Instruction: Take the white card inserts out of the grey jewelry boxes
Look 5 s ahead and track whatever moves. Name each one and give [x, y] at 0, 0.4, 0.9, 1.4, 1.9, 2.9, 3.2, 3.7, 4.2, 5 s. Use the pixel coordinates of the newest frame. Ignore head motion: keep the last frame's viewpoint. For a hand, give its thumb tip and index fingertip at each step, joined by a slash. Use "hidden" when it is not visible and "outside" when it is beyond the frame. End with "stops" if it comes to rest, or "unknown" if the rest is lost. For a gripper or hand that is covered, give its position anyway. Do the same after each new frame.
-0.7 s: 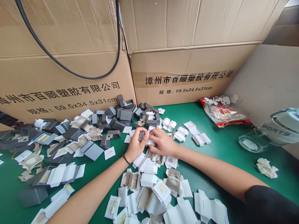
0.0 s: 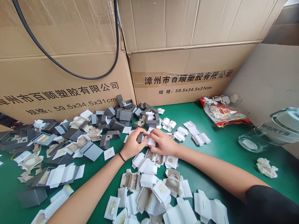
grey jewelry box: [141, 138] [140, 139] [140, 140] [141, 140] [142, 140] [140, 140] [141, 139] [142, 138] [145, 141] [150, 135]
left hand: [146, 138]/[146, 135] [148, 144]/[143, 138] [147, 141]/[145, 140] [146, 143]/[146, 140] [147, 144]/[147, 137] [146, 141]/[145, 135] [146, 139]/[144, 133] [147, 138]/[146, 135] [150, 147]/[150, 135] [151, 140]/[148, 140]
right hand: [151, 146]/[147, 140] [153, 145]/[148, 138] [150, 146]/[147, 141] [151, 148]/[148, 144] [151, 149]/[150, 147] [149, 148]/[148, 146] [149, 149]/[150, 147] [149, 148]/[150, 148] [151, 139]/[149, 135] [153, 134]/[152, 134]

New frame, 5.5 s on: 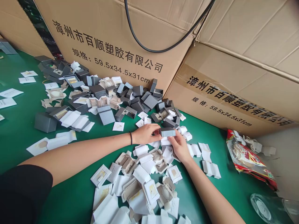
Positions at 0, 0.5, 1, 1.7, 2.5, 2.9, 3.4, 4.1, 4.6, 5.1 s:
grey jewelry box: [168, 133] [170, 134] [172, 134] [172, 130] [176, 133] [176, 139] [183, 136] [185, 135] [188, 143] [189, 142]
left hand: [162, 137]/[158, 137] [163, 137]/[158, 136] [163, 139]/[159, 138] [164, 137]/[160, 135] [166, 138]/[163, 130] [165, 138]/[164, 130] [166, 142]/[166, 131] [165, 140]/[166, 128] [165, 144]/[174, 135] [164, 146]/[175, 136]
right hand: [169, 136]/[166, 132] [168, 136]/[165, 133] [168, 135]/[167, 143] [170, 133]/[170, 133] [166, 136]/[168, 135] [169, 137]/[169, 135] [167, 137]/[168, 134] [170, 137]/[169, 135] [173, 136]/[171, 138] [172, 135]/[170, 130]

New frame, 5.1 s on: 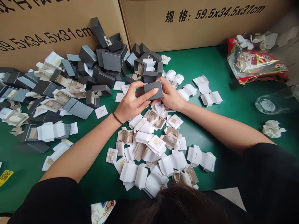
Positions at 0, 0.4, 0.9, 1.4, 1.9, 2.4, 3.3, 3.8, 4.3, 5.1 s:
grey jewelry box: [153, 91] [154, 87] [180, 56] [190, 53] stops
grey jewelry box: hidden hidden hidden hidden [153, 76] [146, 83] [146, 88] [145, 81] [144, 83] [141, 82]
left hand: [150, 106]/[156, 90] [150, 104]/[153, 86] [174, 68]/[185, 55] [171, 76]/[177, 56] [151, 83]/[158, 75] [147, 87]/[149, 80] [148, 91]/[154, 82] [149, 89]/[144, 74] [139, 78]/[141, 75] [132, 73]/[138, 66]
right hand: [151, 92]/[149, 87] [151, 99]/[148, 89] [178, 65]/[179, 55] [181, 62]/[183, 41] [163, 82]/[156, 71] [163, 84]/[157, 82] [164, 78]/[161, 75] [165, 82]/[159, 77] [163, 87]/[153, 87] [163, 84]/[157, 84]

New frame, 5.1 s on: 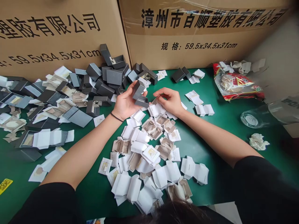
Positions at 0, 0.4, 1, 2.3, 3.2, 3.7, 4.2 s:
grey jewelry box: [140, 95] [142, 96] [139, 96] [141, 97] [147, 99] stops
flat white card insert: [154, 103] [154, 103] [156, 95] [155, 97] [152, 102] stops
left hand: [132, 88]/[138, 82] [134, 86]/[141, 83] [139, 91]/[142, 94] [144, 94]/[147, 92] [145, 97]/[148, 99] [152, 103]/[151, 93] [152, 107]/[152, 93]
right hand: [159, 98]/[154, 97] [157, 102]/[151, 99] [159, 93]/[157, 93] [157, 94]/[156, 96] [156, 100]/[154, 101] [153, 103]/[153, 105] [152, 104]/[151, 105]

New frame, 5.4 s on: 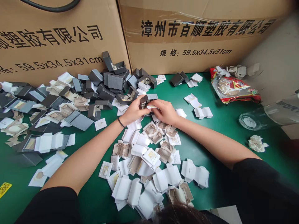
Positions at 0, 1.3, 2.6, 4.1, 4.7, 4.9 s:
flat white card insert: [151, 107] [148, 108] [148, 107] [144, 104] stops
left hand: [151, 110]/[151, 98] [151, 110]/[150, 97] [149, 108]/[149, 98] [146, 108]/[149, 99] stops

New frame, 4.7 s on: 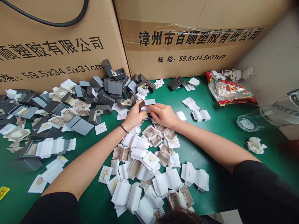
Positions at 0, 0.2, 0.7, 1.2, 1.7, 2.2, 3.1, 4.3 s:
grey jewelry box: [147, 107] [147, 107] [146, 107] [141, 105] [139, 104] [140, 104] stops
flat white card insert: [144, 108] [144, 109] [144, 109] [139, 104] [137, 102] [138, 102] stops
folded white card insert: hidden hidden hidden [153, 117] [153, 117] [154, 113] [156, 106] [152, 102]
right hand: [151, 111]/[145, 107] [151, 111]/[146, 107] [152, 111]/[146, 107] [156, 107]/[150, 108] [151, 109]/[154, 111] [151, 106]/[157, 111] [156, 100]/[156, 94] [167, 145]/[154, 124]

